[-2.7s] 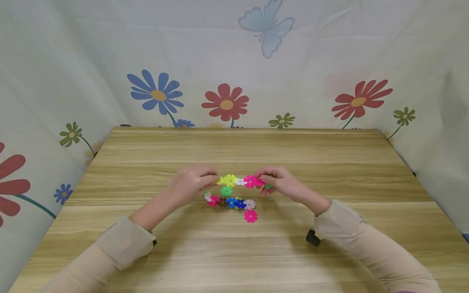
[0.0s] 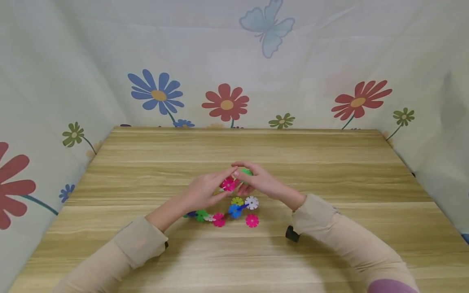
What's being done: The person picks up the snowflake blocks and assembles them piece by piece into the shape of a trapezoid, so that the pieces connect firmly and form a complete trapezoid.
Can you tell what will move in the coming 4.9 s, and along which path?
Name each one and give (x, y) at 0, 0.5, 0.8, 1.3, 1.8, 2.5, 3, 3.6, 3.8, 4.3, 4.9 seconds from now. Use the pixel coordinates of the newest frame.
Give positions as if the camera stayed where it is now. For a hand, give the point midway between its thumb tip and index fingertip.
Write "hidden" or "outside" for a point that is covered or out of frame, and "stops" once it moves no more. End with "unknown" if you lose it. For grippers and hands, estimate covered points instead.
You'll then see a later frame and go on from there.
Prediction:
multicolored snowflake block chain: (216, 198) (206, 196) (200, 193) (195, 193) (196, 192) (197, 194) (195, 196) (193, 204) (193, 204) (201, 206) (206, 209)
pink snowflake block: (252, 221) (252, 221) (252, 221) (252, 221) (253, 221) (254, 207) (253, 205) (239, 203) (232, 203) (226, 197) (231, 195)
left hand: (230, 180) (218, 175) (211, 170) (205, 166) (205, 165) (204, 164) (200, 163) (197, 170) (197, 171) (203, 171) (200, 174)
right hand: (228, 169) (241, 177) (245, 198) (246, 217) (248, 219) (248, 206) (248, 203) (236, 201) (230, 201) (224, 195) (229, 192)

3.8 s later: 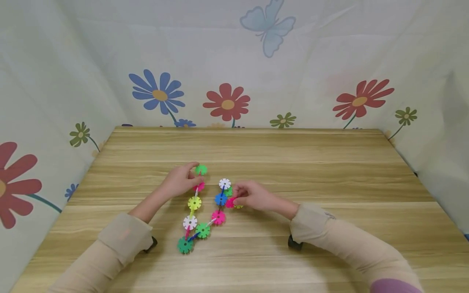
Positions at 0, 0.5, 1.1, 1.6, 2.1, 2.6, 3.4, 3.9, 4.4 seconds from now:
multicolored snowflake block chain: (194, 203) (202, 205) (206, 208) (205, 210) (207, 209) (208, 209) (209, 209) (213, 206) (214, 208)
pink snowflake block: (231, 203) (225, 197) (230, 195) (223, 186) (214, 179) (211, 177) stops
right hand: (230, 200) (225, 194) (229, 191) (219, 181) (213, 176) stops

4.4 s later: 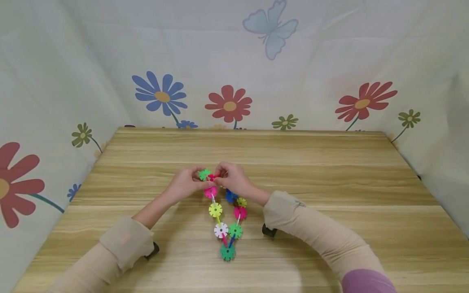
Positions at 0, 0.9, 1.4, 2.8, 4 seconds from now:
multicolored snowflake block chain: (215, 210) (207, 209) (203, 208) (203, 209) (207, 207)
pink snowflake block: (212, 177) (202, 179) stops
yellow snowflake block: (242, 203) (242, 203) (239, 203) (229, 183) (212, 179)
left hand: (207, 175) (197, 174) stops
right hand: (211, 178) (239, 198) (237, 203) (228, 181) (210, 177)

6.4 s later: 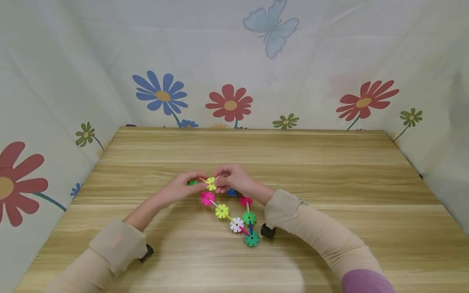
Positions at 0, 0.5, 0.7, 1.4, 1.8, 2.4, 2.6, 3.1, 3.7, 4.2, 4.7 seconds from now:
multicolored snowflake block chain: (222, 212) (219, 211) (216, 210) (211, 209) (211, 209) (211, 209) (215, 209) (227, 209) (237, 211) stops
pink snowflake block: (202, 180) (200, 181) (196, 180) (191, 181) (191, 181) (191, 180) (194, 180) (206, 180) (217, 181) stops
yellow snowflake block: (211, 184) (209, 184) (206, 183) (199, 184) (199, 185) (201, 184) (203, 184) (215, 184) (226, 184) stops
green snowflake block: (236, 191) (236, 191) (236, 191) (236, 191) (238, 189) (244, 189) (247, 189) (247, 177) (239, 182) stops
left hand: (206, 181) (202, 181) (199, 181) (194, 181) (193, 181) (194, 181) (196, 181) (209, 181) (219, 181) stops
right hand: (209, 180) (217, 174) (224, 176) (233, 187) (233, 189) (241, 187) (244, 185) (244, 176) (237, 181) stops

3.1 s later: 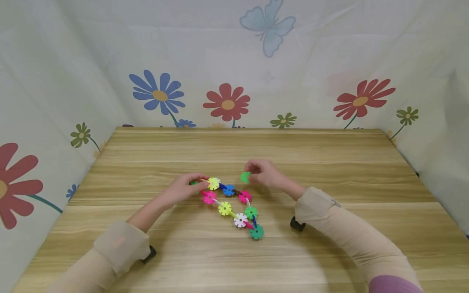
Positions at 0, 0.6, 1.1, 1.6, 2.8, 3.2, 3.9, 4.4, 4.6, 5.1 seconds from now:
multicolored snowflake block chain: (225, 209) (235, 211) (237, 211) (239, 210) (239, 211) (239, 211) (239, 211) (238, 211) stops
pink snowflake block: (204, 180) (215, 181) (216, 181) (217, 182) hidden hidden hidden hidden hidden hidden
yellow snowflake block: (213, 184) (224, 184) (226, 184) (227, 184) (225, 186) (224, 186) (224, 185) (222, 184) (222, 184) (218, 185)
green snowflake block: (245, 177) (238, 181) (236, 182) (236, 182) (232, 182) (232, 183) (232, 182) (230, 182) stops
left hand: (207, 181) (217, 181) (219, 181) (220, 182) (225, 184) (224, 185) (224, 184) (223, 183) stops
right hand: (242, 176) (236, 180) (233, 181) (233, 183) (230, 183) (232, 181) (234, 183) (233, 188) (233, 188) (240, 187)

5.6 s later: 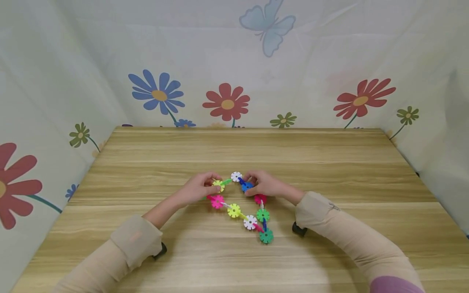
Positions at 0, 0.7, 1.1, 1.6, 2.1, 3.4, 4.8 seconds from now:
right hand: (239, 187) (235, 174) (231, 176) (231, 175) (231, 172) (231, 174) (233, 179)

